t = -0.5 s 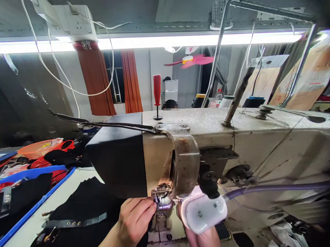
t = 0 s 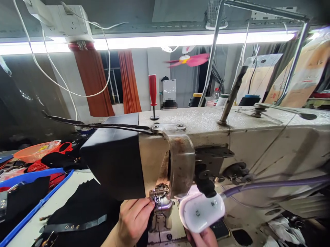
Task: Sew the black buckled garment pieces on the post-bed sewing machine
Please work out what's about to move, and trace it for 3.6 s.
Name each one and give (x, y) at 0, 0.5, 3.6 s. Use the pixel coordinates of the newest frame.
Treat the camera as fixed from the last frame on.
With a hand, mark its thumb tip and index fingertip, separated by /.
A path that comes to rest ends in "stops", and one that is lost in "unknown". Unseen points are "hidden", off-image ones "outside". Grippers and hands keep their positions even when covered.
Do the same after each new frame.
black buckled garment piece: (131, 223) (130, 231) outside
left hand: (149, 204)/(155, 204) (149, 206)/(156, 207) outside

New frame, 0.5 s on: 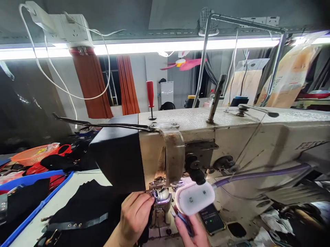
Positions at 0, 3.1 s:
black buckled garment piece: (131, 223) outside
left hand: (149, 201)/(155, 201) outside

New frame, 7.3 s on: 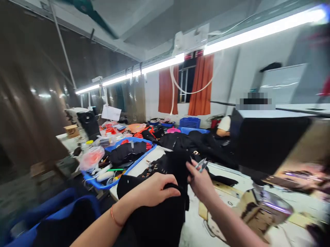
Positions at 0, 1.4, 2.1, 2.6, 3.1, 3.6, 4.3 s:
black buckled garment piece: (157, 202) outside outside outside outside outside (263, 243)
left hand: (177, 192)/(175, 192) (267, 240)/outside (265, 236)/(272, 246) (264, 232)/(265, 231) (265, 222)/(265, 221) (270, 225)/(273, 226) (268, 218)/(268, 222)

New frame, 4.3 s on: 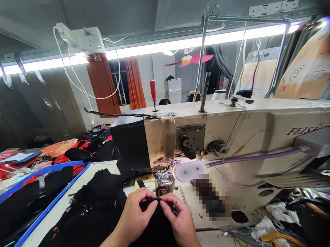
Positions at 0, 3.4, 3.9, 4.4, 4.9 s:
black buckled garment piece: (154, 226) (141, 201) (145, 214) stops
small metal thread snips: (175, 209) (175, 200) (177, 216) (182, 209) (183, 209)
left hand: (156, 200)/(158, 202) (158, 180)/(159, 182) (162, 201)/(163, 189) (164, 200)/(168, 183) (164, 202)/(168, 181)
right hand: (160, 200)/(158, 201) (161, 190)/(160, 196) (167, 212)/(168, 204) (169, 201)/(166, 203) (168, 198)/(164, 205)

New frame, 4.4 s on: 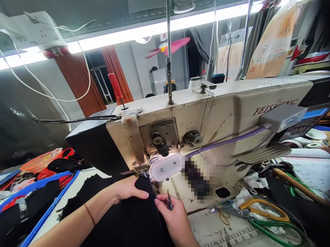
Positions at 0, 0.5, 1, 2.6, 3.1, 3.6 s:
black buckled garment piece: (131, 218) (132, 217) (132, 218) (130, 204) (131, 203) (128, 207)
small metal thread snips: (169, 202) (169, 201) (167, 197) hidden hidden (163, 188)
left hand: (150, 198)/(155, 179) (150, 200)/(155, 176) (150, 199)/(155, 184) (145, 190)/(148, 180) (146, 185)/(149, 182) (140, 187)/(147, 174)

